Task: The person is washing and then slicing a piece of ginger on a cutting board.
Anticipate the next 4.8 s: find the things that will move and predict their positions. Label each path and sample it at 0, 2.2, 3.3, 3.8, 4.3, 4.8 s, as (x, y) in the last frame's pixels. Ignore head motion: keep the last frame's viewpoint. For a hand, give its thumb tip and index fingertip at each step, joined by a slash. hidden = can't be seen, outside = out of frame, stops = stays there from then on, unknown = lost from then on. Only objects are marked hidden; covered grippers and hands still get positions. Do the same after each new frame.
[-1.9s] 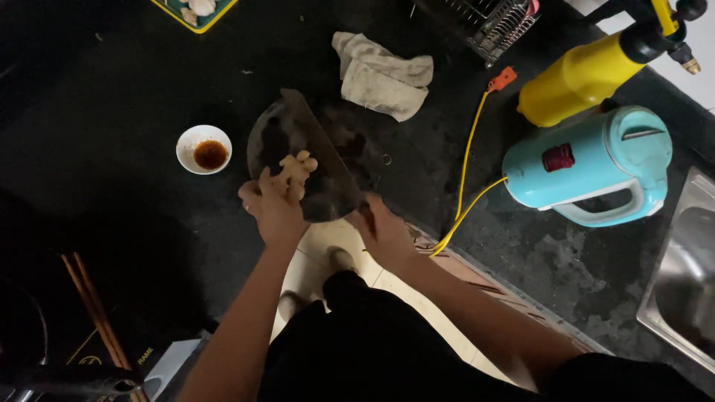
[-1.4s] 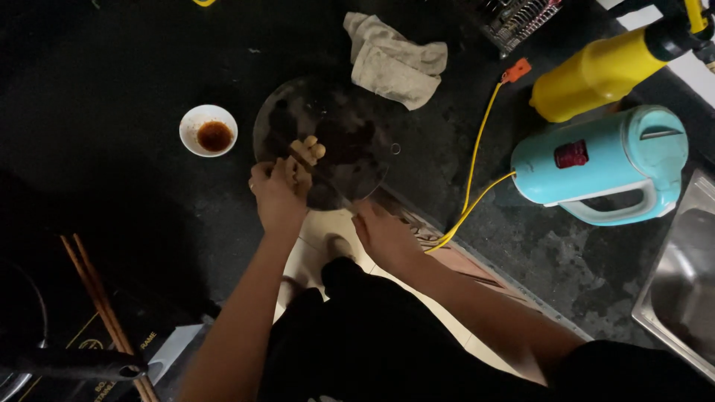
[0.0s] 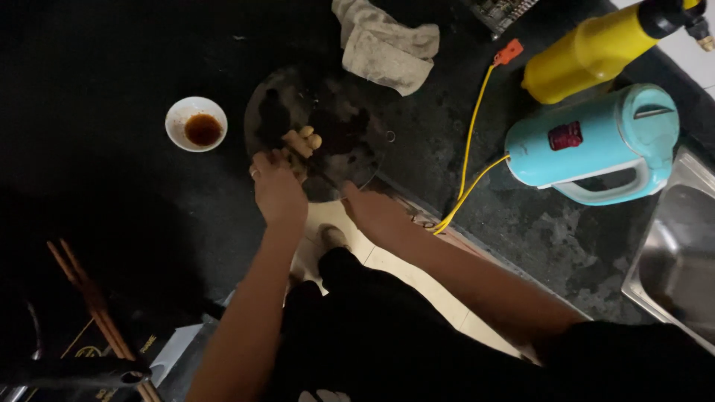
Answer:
knobby ginger piece: (302, 141) (302, 141) (356, 141) (573, 280) outside (689, 368)
ginger root chunk: (292, 165) outside outside hidden hidden hidden
wooden-handled knife: (314, 170) (334, 94) (334, 94) (334, 94) hidden hidden
left hand: (293, 187)/(283, 179) outside (371, 154)/(360, 138) (569, 292)/(572, 251) outside (697, 360)/(695, 367)
right hand: (343, 198)/(349, 203) (330, 133)/(320, 110) (399, 169)/(396, 159) (625, 335)/(604, 307) outside outside

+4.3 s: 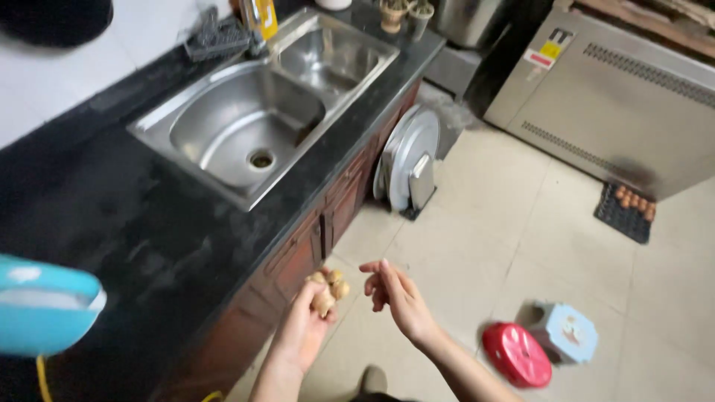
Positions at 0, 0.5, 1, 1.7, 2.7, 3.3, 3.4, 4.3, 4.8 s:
knobby ginger piece: (327, 289) (299, 192) (291, 103) (257, 65) hidden (265, 59) (266, 59) (268, 58) (273, 57)
chrome faucet handle: (257, 45) (257, 45) (257, 45) (252, 48) (264, 18) stops
left hand: (319, 287)/(330, 272) (291, 185)/(297, 188) (283, 99)/(289, 98) (248, 63)/(245, 71) (274, 46)/(265, 54) (269, 47)/(267, 56) (260, 51)/(262, 61) (275, 64)/(260, 62) (275, 58)/(263, 50)
right hand: (385, 263)/(359, 273) (385, 157)/(369, 170) (333, 81)/(330, 94) (252, 43)/(254, 54) (263, 75)/(265, 79) (263, 58)/(265, 70) (266, 52)/(270, 63) (272, 54)/(264, 51) (272, 51)/(264, 53)

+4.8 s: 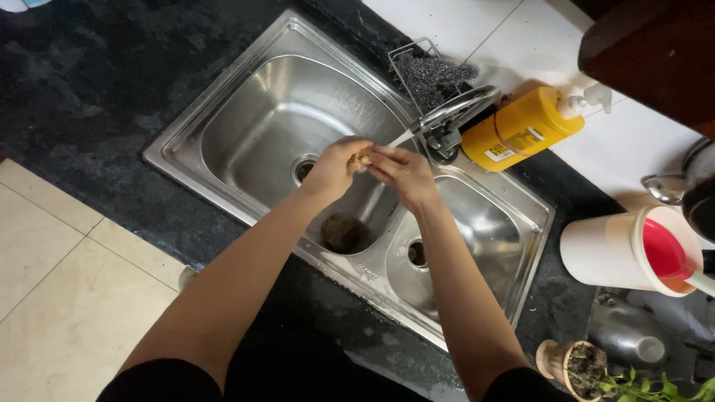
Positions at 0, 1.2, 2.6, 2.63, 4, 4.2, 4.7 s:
knobby ginger piece: (360, 161) (369, 145) (355, 141) (355, 142) (355, 147) (352, 147) (360, 128)
left hand: (364, 164)/(371, 143) (362, 156)/(375, 143) (354, 149)/(363, 130) (354, 149)/(363, 130) (357, 149)/(362, 144) (353, 152)/(360, 145) (362, 137)/(331, 122)
right hand: (369, 157)/(374, 147) (369, 155)/(374, 140) (371, 144)/(372, 131) (371, 142)/(371, 130) (364, 148)/(366, 138) (364, 148)/(367, 143) (368, 149)/(378, 136)

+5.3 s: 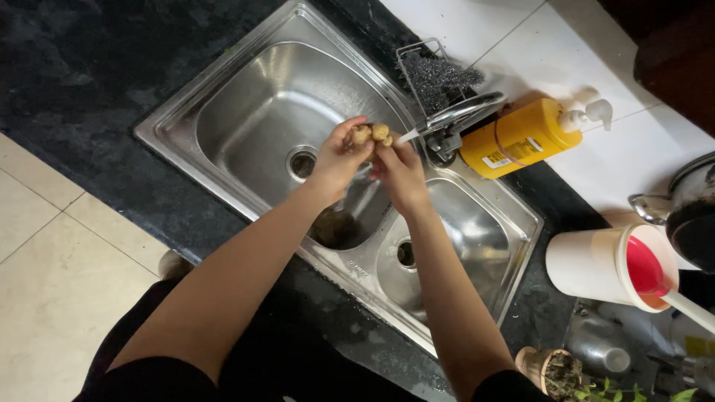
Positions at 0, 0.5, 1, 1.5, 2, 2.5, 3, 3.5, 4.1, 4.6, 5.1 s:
knobby ginger piece: (372, 135) (377, 142) (361, 148) (357, 146) (352, 145) (355, 147) (360, 152) (362, 155) (370, 153) stops
left hand: (374, 144)/(363, 116) (374, 146)/(388, 130) (370, 137)/(365, 138) (356, 130)/(358, 136) (346, 117)/(360, 121) (346, 118)/(357, 130) (357, 131)/(365, 135) (363, 138)/(358, 133) (366, 137)/(362, 136) (362, 140)/(353, 134) (360, 138)/(349, 126)
right hand: (375, 140)/(377, 133) (370, 149)/(369, 146) (360, 150)/(356, 153) (368, 154)/(363, 143) (383, 140)/(374, 152) (384, 131)/(372, 136) (381, 133)/(372, 137) (373, 144)/(363, 146) (375, 144)/(369, 153) (369, 144)/(365, 152) (368, 156)/(364, 143)

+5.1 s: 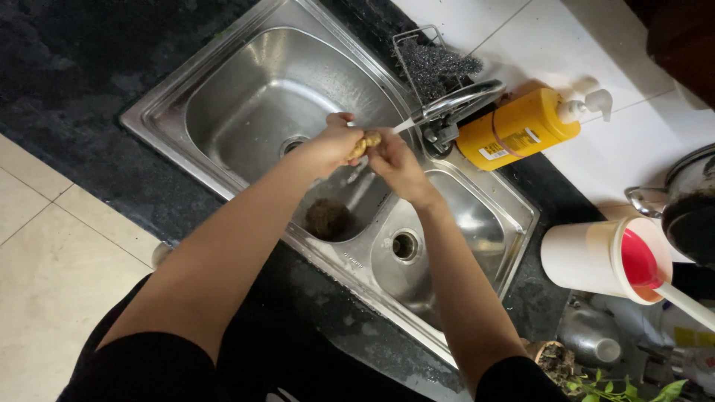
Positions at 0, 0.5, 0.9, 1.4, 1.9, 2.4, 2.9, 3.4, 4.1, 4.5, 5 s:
knobby ginger piece: (365, 144) (366, 143) (366, 147) (375, 139) (367, 136) (359, 134) (353, 132) (360, 146) hidden hidden (352, 152)
left hand: (359, 130)/(348, 118) (361, 130)/(347, 118) (360, 133)/(345, 120) (382, 140)/(367, 110) (369, 115)/(367, 132) (368, 130)/(376, 152) (334, 110)/(357, 118) (371, 127)/(365, 130) (408, 124)/(409, 133) (361, 144)/(344, 127) (348, 132)/(354, 145)
right hand: (367, 150)/(364, 136) (370, 146)/(363, 132) (368, 156)/(367, 136) (385, 127)/(375, 140) (373, 133)/(376, 136) (408, 142)/(397, 154) (394, 123)/(390, 123) (404, 133)/(398, 149) (449, 132)/(428, 156) (380, 129)/(385, 130) (400, 105)/(395, 129)

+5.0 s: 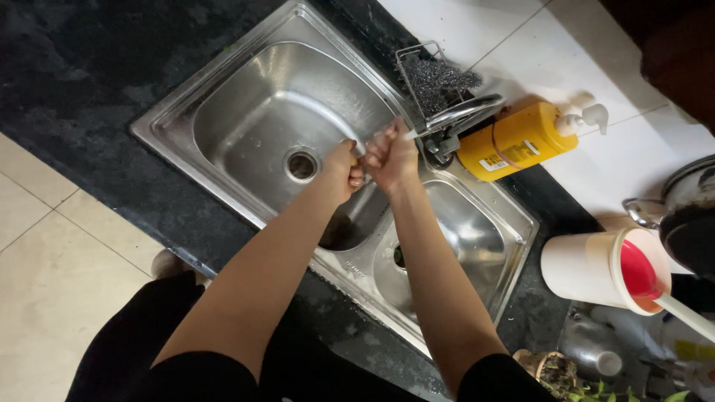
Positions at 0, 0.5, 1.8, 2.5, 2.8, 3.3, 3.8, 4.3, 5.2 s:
knobby ginger piece: (354, 160) hidden hidden outside outside outside outside hidden hidden
left hand: (349, 140)/(356, 153) (377, 145)/(370, 144) (265, 184)/(261, 187) outside outside outside outside outside outside
right hand: (401, 115)/(396, 137) (426, 143)/(410, 146) (378, 219)/(384, 211) outside outside outside outside outside outside

